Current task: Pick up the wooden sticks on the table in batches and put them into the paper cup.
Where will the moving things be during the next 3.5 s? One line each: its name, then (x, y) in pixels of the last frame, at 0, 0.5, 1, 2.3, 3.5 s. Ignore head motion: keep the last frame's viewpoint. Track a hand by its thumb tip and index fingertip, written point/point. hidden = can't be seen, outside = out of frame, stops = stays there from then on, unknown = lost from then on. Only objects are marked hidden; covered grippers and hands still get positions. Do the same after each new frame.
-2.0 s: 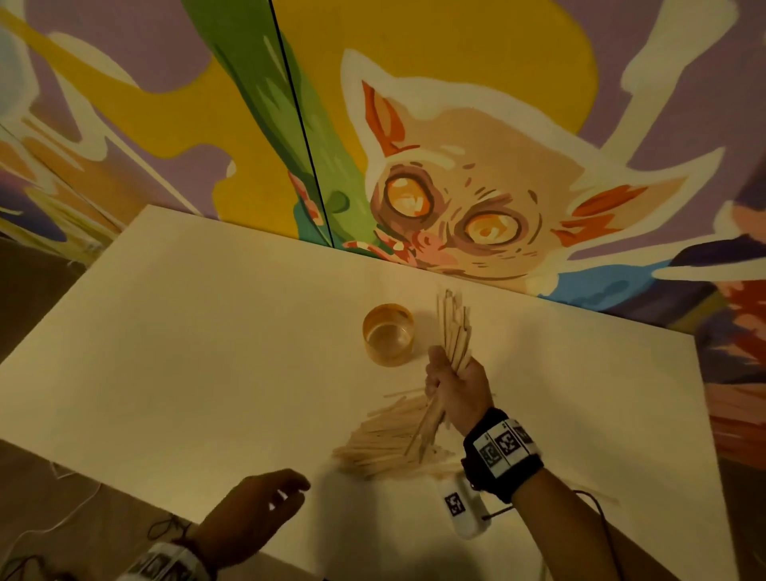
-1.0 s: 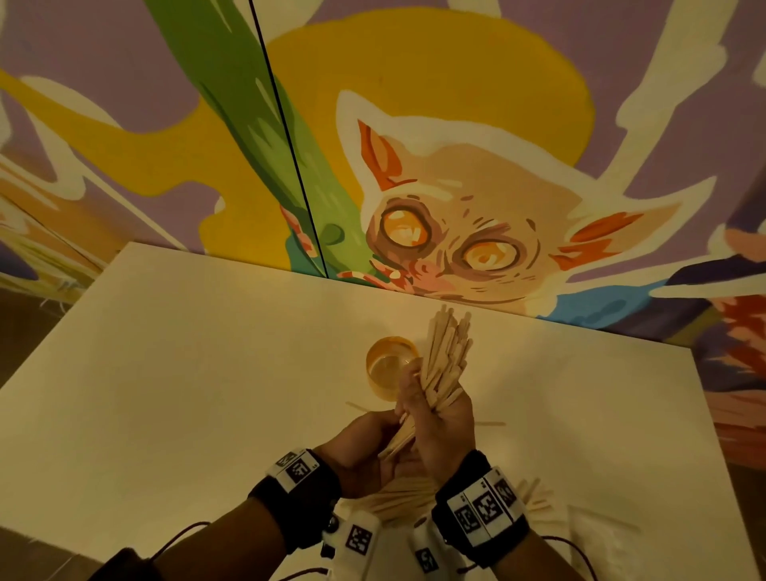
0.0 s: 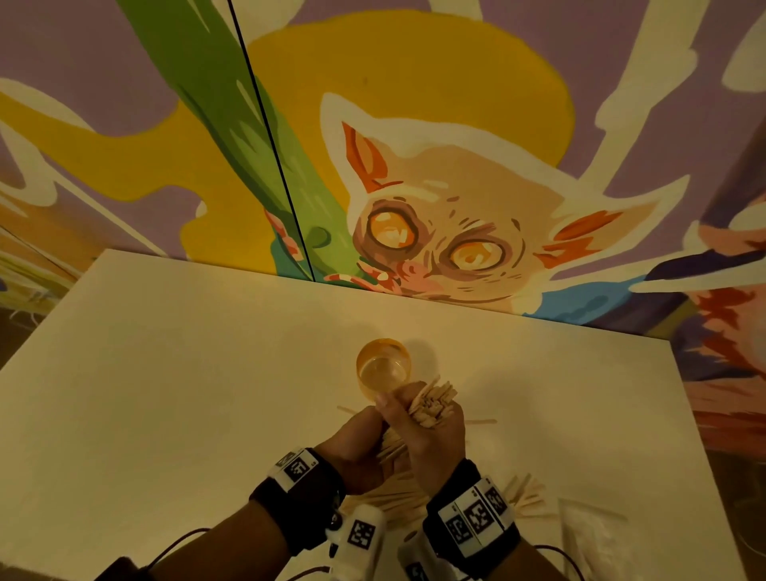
bunch of wooden sticks: (421, 416) (422, 355) hidden (383, 354) (383, 354)
left hand: (417, 394)/(434, 411) (350, 437)/(361, 457) unknown
right hand: (384, 399)/(387, 408) (415, 328)/(403, 361) unknown

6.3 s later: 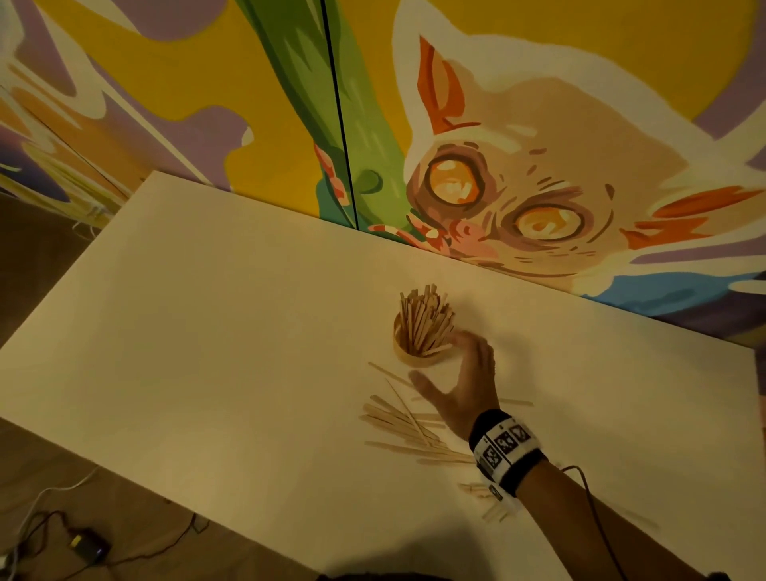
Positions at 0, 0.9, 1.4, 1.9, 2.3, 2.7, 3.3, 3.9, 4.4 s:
bunch of wooden sticks: (414, 431) hidden hidden hidden (441, 359) (426, 368) (440, 378) hidden hidden

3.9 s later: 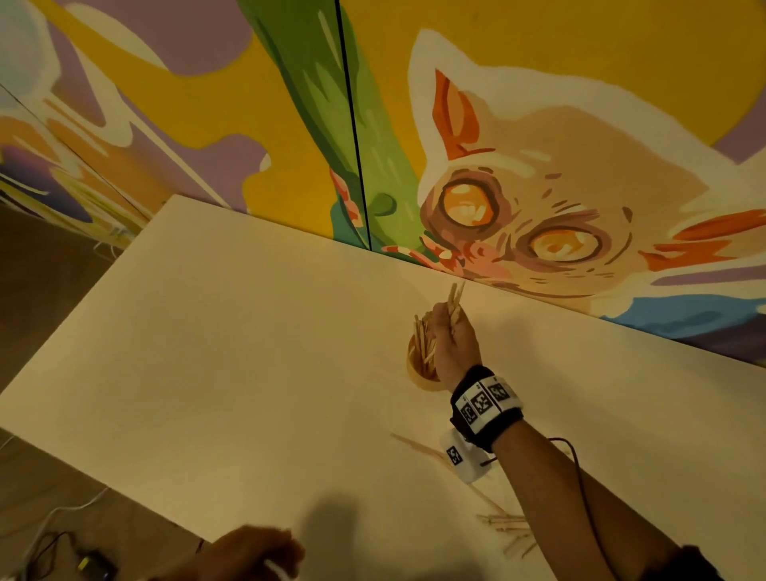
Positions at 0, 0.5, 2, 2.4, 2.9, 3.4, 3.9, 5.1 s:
small bunch of wooden sticks: (510, 531) (510, 531) hidden hidden hidden (497, 446) (438, 408) (444, 338)

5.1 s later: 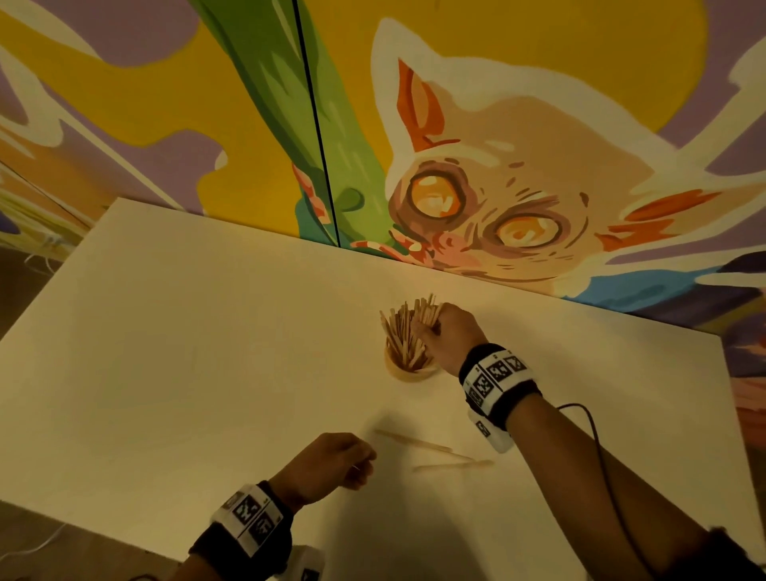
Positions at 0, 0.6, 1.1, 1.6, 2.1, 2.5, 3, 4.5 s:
pair of thin wooden sticks: (419, 443) (444, 449) (435, 445) (431, 446) (426, 435) (438, 389) (403, 302) hidden
single wooden stick: (452, 466) (452, 466) (452, 466) (452, 466) (463, 470) (476, 422) (463, 309) hidden
left hand: (364, 448)/(373, 463) (425, 455)/(429, 427) (424, 452)/(424, 444) (434, 466)/(426, 449) (429, 457)/(428, 454) (450, 420)/(450, 428) (420, 325)/(422, 323) (408, 351)/(404, 330)
right hand: (413, 320)/(426, 328) (507, 381)/(496, 358) (607, 476)/(596, 461) (513, 473)/(509, 456) (507, 474)/(492, 460) (506, 458)/(495, 430) (453, 342)/(456, 338) (416, 351)/(429, 324)

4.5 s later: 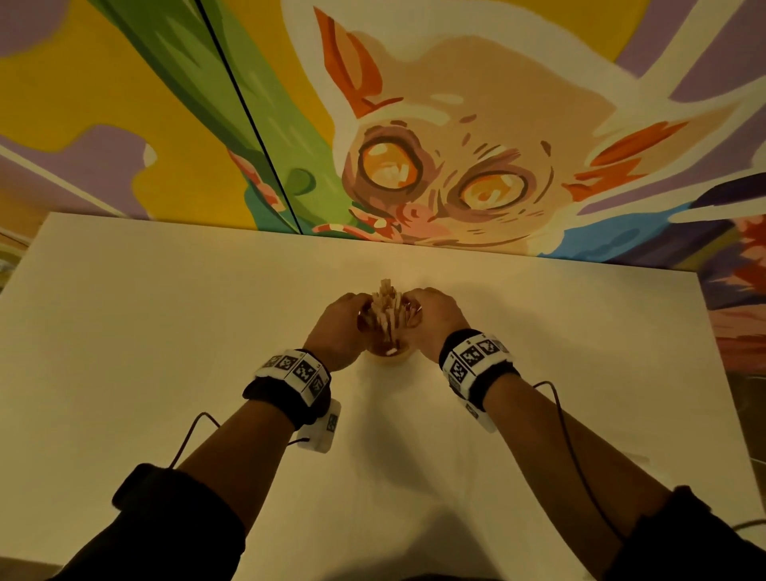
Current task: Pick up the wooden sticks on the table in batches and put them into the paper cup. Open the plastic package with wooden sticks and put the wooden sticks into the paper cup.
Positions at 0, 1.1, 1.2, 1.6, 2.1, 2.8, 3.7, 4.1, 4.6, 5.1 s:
clear plastic package: (649, 538) (649, 538) (649, 538) (642, 532) (703, 531) (683, 483) (582, 449) (624, 458) (589, 392) (707, 439)
bundle of packaged wooden sticks: (624, 559) (624, 559) (624, 559) (642, 566) (689, 562) (662, 512) (573, 490) (613, 492) (566, 458) (634, 519)
left hand: (383, 335)/(377, 313) (528, 463)/(531, 455) (557, 492)/(553, 478) (632, 528)/(596, 505) (628, 478)/(629, 492) (616, 456)/(629, 457) (551, 411)/(553, 429) (574, 441)/(561, 456) (541, 337)/(534, 310) (580, 482)/(580, 489)
right hand: (391, 334)/(402, 303) (627, 415)/(624, 398) (645, 446)/(649, 428) (625, 523)/(660, 498) (664, 548)/(646, 492) (600, 461)/(590, 444) (542, 399)/(514, 391) (569, 379)/(535, 398) (550, 417)/(528, 376) (670, 366)/(604, 363)

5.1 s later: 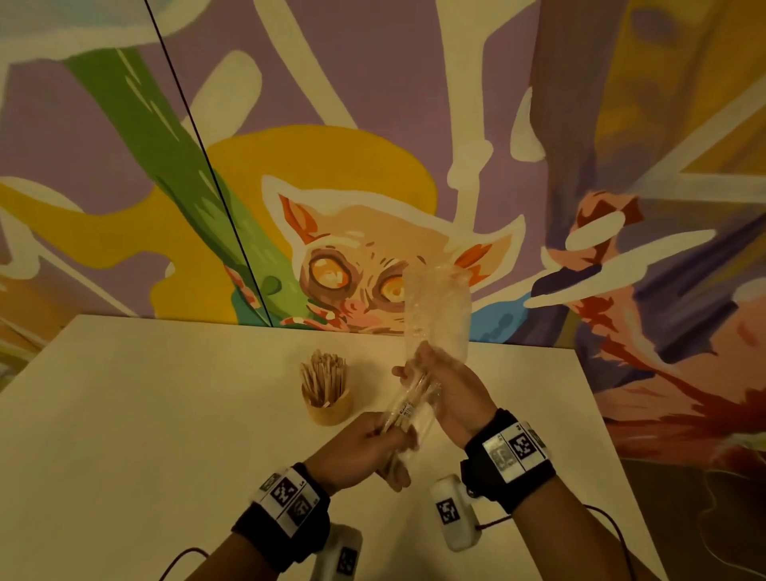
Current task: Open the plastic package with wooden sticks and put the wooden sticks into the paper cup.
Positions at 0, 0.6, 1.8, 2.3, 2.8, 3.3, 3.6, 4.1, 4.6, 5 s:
clear plastic package: (425, 365) (407, 363) (384, 372) (346, 393) (328, 406) (364, 424) (373, 432) (374, 418) (387, 418) (444, 438)
bundle of packaged wooden sticks: (403, 419) (382, 406) (389, 354) (349, 366) (316, 365) (298, 340) (315, 364) hidden hidden hidden
left hand: (412, 440)/(416, 449) (397, 378)/(403, 405) (385, 391)/(393, 393) (331, 366)/(320, 330) (316, 366)/(318, 362) (293, 326)/(296, 322) (319, 360)/(321, 362) (320, 389)/(332, 373) (337, 384)/(345, 362) (414, 468)/(418, 456)
right hand: (420, 340)/(412, 356) (391, 379)/(380, 387) (390, 345)/(374, 372) (345, 378)/(332, 357) (320, 391)/(312, 385) (364, 410)/(363, 419) (374, 421)/(371, 424) (376, 403)/(368, 408) (397, 392)/(385, 396) (465, 385)/(444, 386)

